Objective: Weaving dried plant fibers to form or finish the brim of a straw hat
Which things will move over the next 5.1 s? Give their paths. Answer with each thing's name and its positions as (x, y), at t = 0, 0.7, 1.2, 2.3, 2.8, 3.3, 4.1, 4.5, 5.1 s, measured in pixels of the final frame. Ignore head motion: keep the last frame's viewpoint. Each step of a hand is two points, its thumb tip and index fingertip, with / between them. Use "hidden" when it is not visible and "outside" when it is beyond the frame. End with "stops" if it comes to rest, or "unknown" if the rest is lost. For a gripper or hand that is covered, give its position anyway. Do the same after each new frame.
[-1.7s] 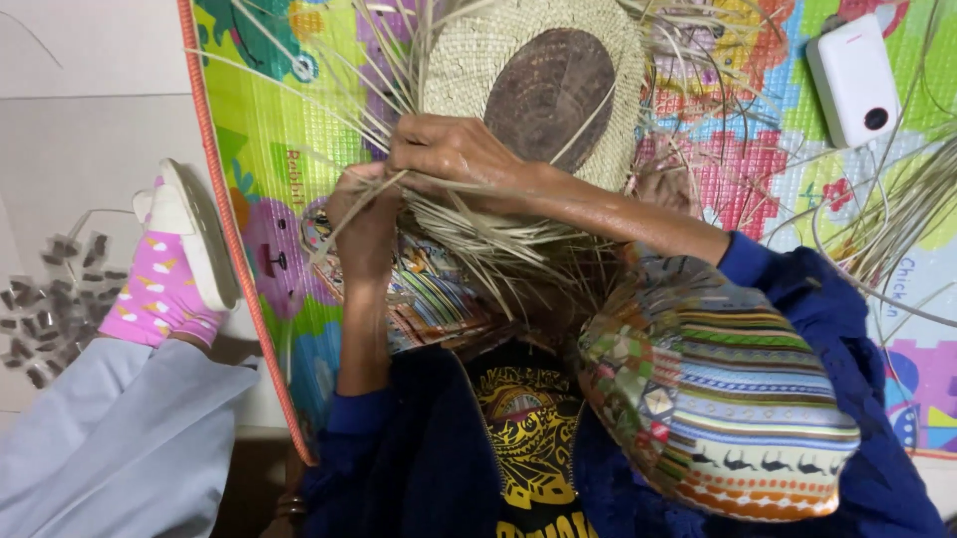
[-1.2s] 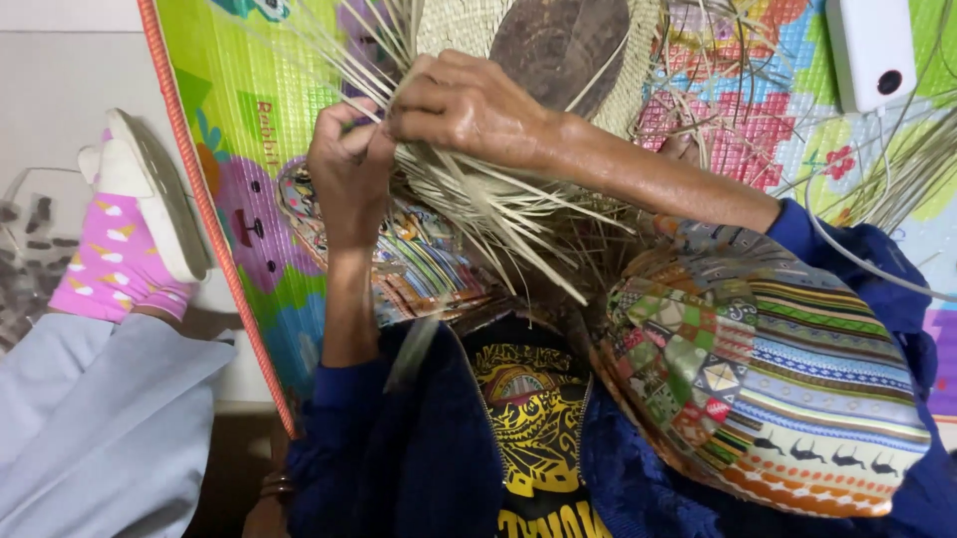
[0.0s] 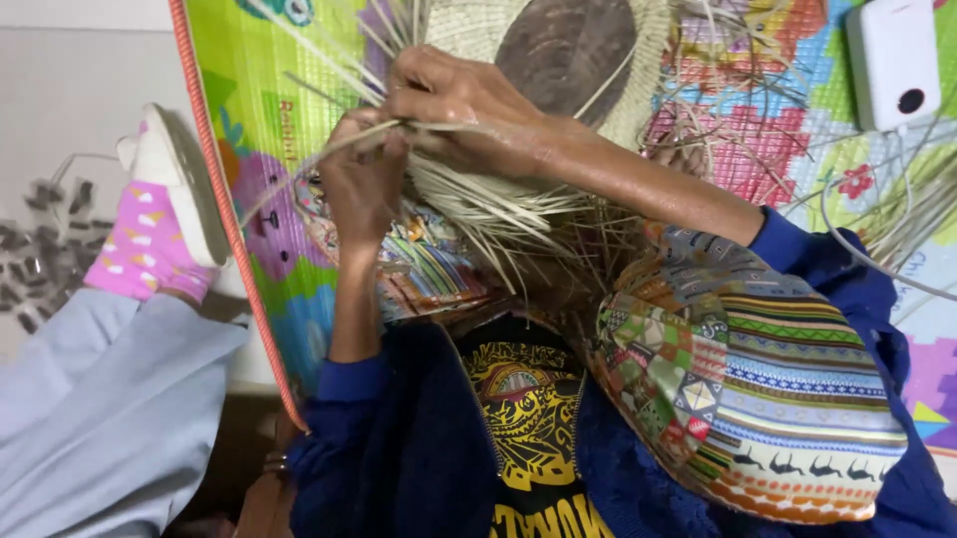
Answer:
partly woven straw hat: (541, 72) (537, 64) (540, 64) (533, 54) (537, 58) (540, 58) (542, 54) (541, 62) (535, 57)
left hand: (409, 128)/(398, 129) (395, 121)/(384, 154) (403, 126)/(398, 134) (396, 109)/(401, 131) (402, 115)/(417, 139) (408, 118)/(397, 101) (409, 120)/(402, 98) (416, 123)/(403, 110) (404, 108)/(402, 146)
right hand: (399, 122)/(396, 116) (433, 126)/(428, 137) (394, 108)/(391, 80) (413, 115)/(420, 104) (428, 133)/(443, 129) (403, 94)/(413, 85) (421, 94)/(412, 86) (413, 90)/(410, 98) (438, 126)/(440, 123)

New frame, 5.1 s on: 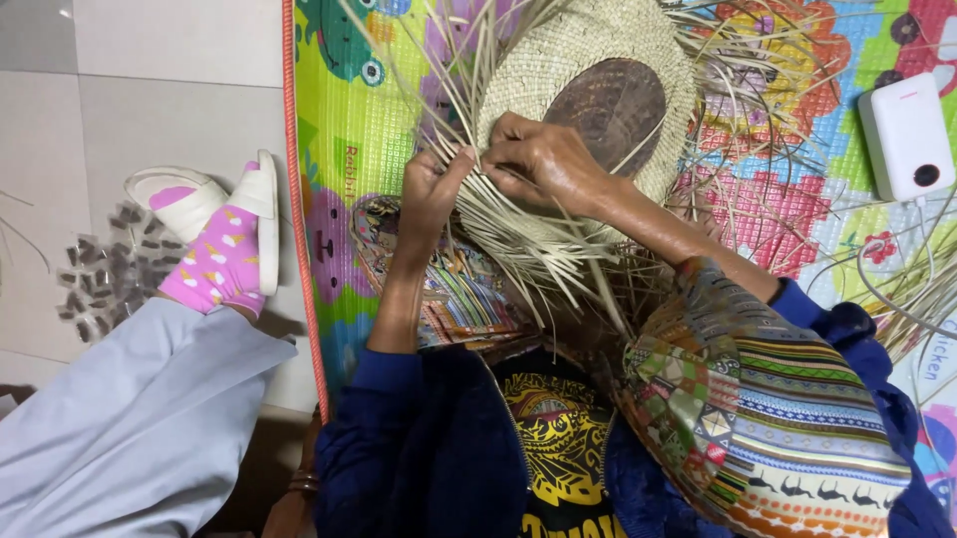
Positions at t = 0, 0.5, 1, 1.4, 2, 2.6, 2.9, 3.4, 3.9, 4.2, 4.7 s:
partly woven straw hat: (585, 120) (590, 124) (595, 123) (596, 124) (581, 123) (575, 129) (589, 132) (588, 137) (583, 141) (582, 135) (592, 130)
left hand: (470, 153)/(464, 184) (480, 154)/(482, 170) (475, 175)/(479, 167) (477, 168)/(461, 190) (470, 158)/(453, 189) (427, 108)/(435, 122) (407, 116)/(422, 124) (480, 147)/(478, 160) (402, 198)/(394, 184) (449, 187)/(450, 177) (457, 184)/(468, 186)
right hand: (494, 170)/(496, 168) (496, 153)/(485, 150) (478, 144)/(486, 151) (485, 125)/(495, 129) (492, 187)/(491, 178) (505, 279)/(500, 270) (541, 328)/(489, 278) (504, 335)/(481, 290) (531, 324)/(527, 292) (535, 318)/(533, 286) (510, 316)/(485, 295)

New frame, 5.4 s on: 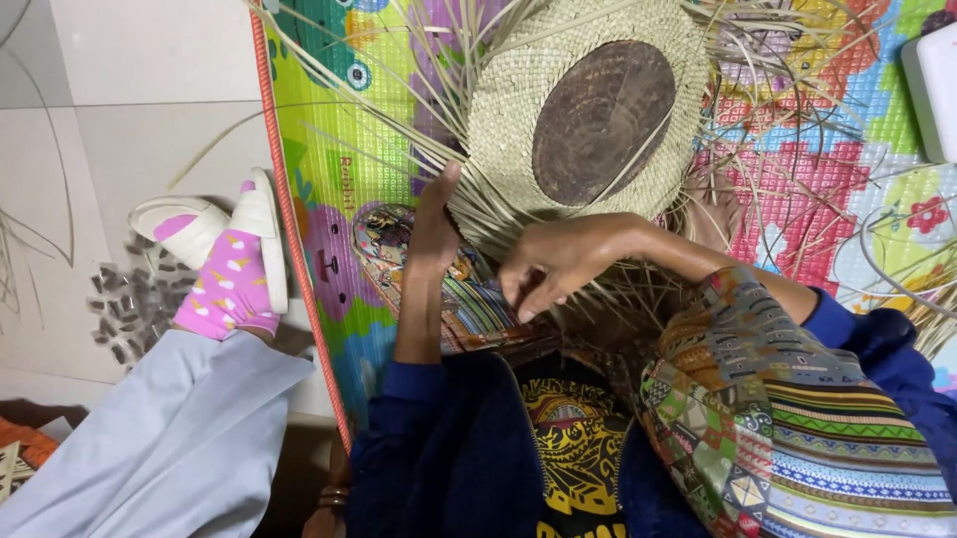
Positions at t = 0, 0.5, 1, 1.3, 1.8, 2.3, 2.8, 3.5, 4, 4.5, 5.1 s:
left hand: (479, 195)/(471, 148) (463, 166)/(467, 182) (475, 156)/(450, 169) (457, 152)/(437, 172) (464, 163)/(470, 170) (449, 179)/(444, 194) (449, 189)/(455, 193) (438, 184)/(444, 191) (409, 203)/(400, 187) (327, 222)/(317, 221) (445, 179)/(442, 168)
right hand: (522, 316)/(516, 303) (489, 168)/(466, 145) (487, 164)/(476, 152) (478, 188)/(477, 190) (442, 294)/(424, 279) (481, 137)/(478, 140) (485, 147)/(482, 158) (455, 163)/(457, 167) (459, 159)/(454, 159) (467, 151)/(453, 155) (454, 159)/(458, 158)

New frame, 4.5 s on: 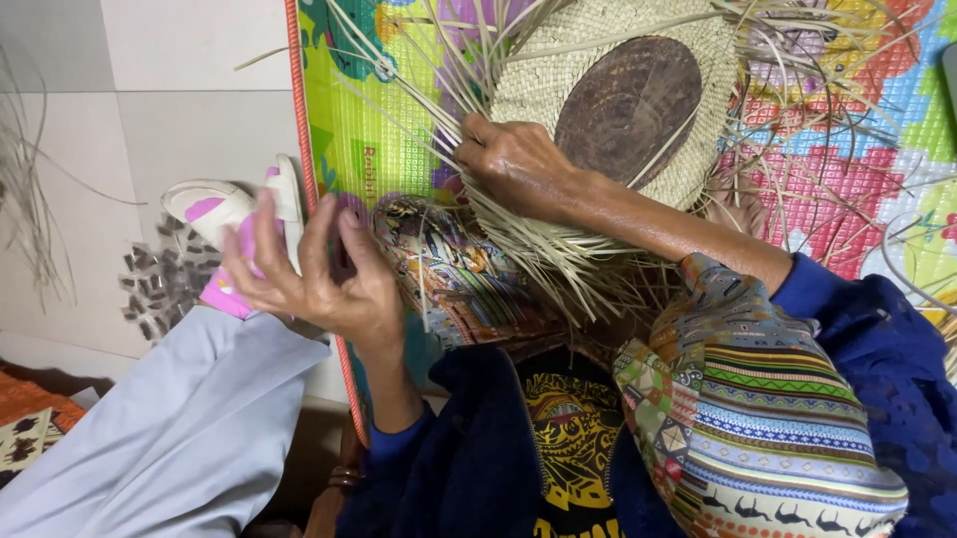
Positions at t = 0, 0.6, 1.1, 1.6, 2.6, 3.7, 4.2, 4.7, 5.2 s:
left hand: (346, 206)/(336, 204) (461, 172)/(459, 162) (464, 183)/(463, 183) (460, 185)/(460, 184) (462, 188)/(468, 175) (463, 172)/(467, 170) (474, 174)/(466, 193) (468, 166)/(480, 179) (472, 165)/(471, 187)
right hand: (484, 146)/(471, 149) (471, 153)/(475, 153) (538, 133)/(534, 127) (524, 182)/(512, 166) (484, 179)/(471, 180) (483, 173)/(483, 173) (467, 146)/(485, 149) (500, 163)/(492, 169) (470, 155)/(476, 140)

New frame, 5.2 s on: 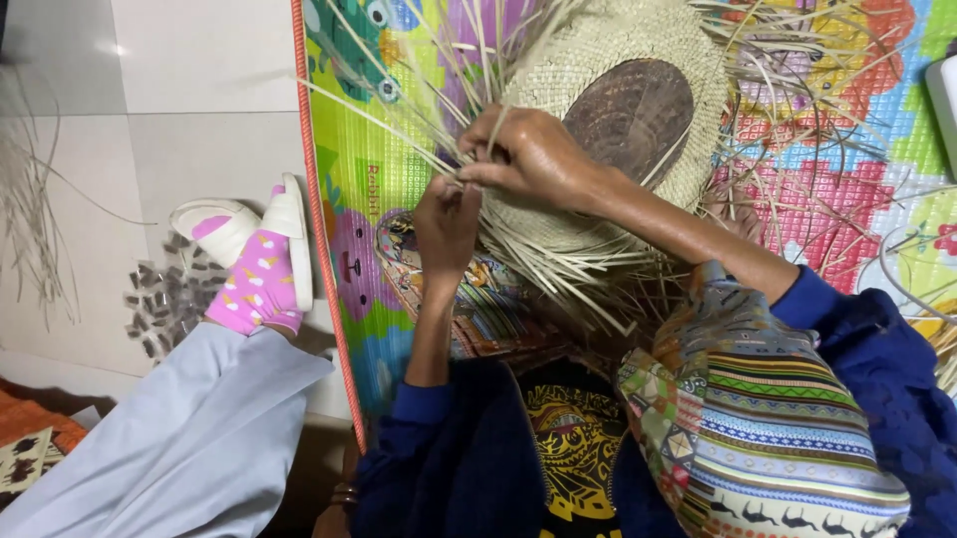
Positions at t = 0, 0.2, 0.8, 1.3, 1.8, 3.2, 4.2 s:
left hand: (470, 179)/(470, 201) (473, 171)/(470, 200) (467, 175)/(471, 201) (481, 184)/(480, 198) (472, 172)/(458, 212) (485, 167)/(490, 181) (486, 172)/(482, 172)
right hand: (468, 169)/(473, 155) (473, 175)/(470, 160) (494, 181)/(489, 179) (475, 156)/(473, 149) (490, 176)/(491, 179) (504, 104)/(498, 99) (538, 124)/(529, 122)

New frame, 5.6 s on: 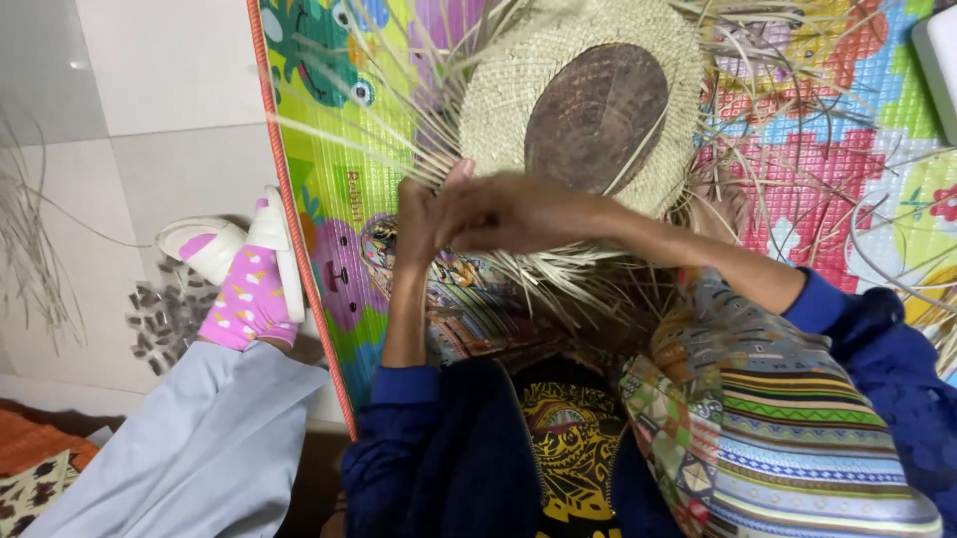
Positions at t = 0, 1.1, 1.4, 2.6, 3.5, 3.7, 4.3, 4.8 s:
partly woven straw hat: (580, 120) (651, 96) stops
single dried straw strand: hidden hidden hidden hidden (762, 5) (746, 28) (684, 67) (660, 87)
left hand: (466, 167)/(461, 207) (462, 221)/(449, 144) (870, 245)/(903, 197) (854, 278)/(874, 271) (799, 280)/(816, 238) (806, 266)/(808, 245) (674, 111)/(684, 101) (601, 192)/(610, 190)
right hand: (456, 240)/(451, 245) (611, 384)/(565, 378) (585, 440)/(529, 441) (513, 383)/(516, 383) (758, 38)/(763, 62) (743, 62)/(744, 64) (705, 21)/(712, 18) outside

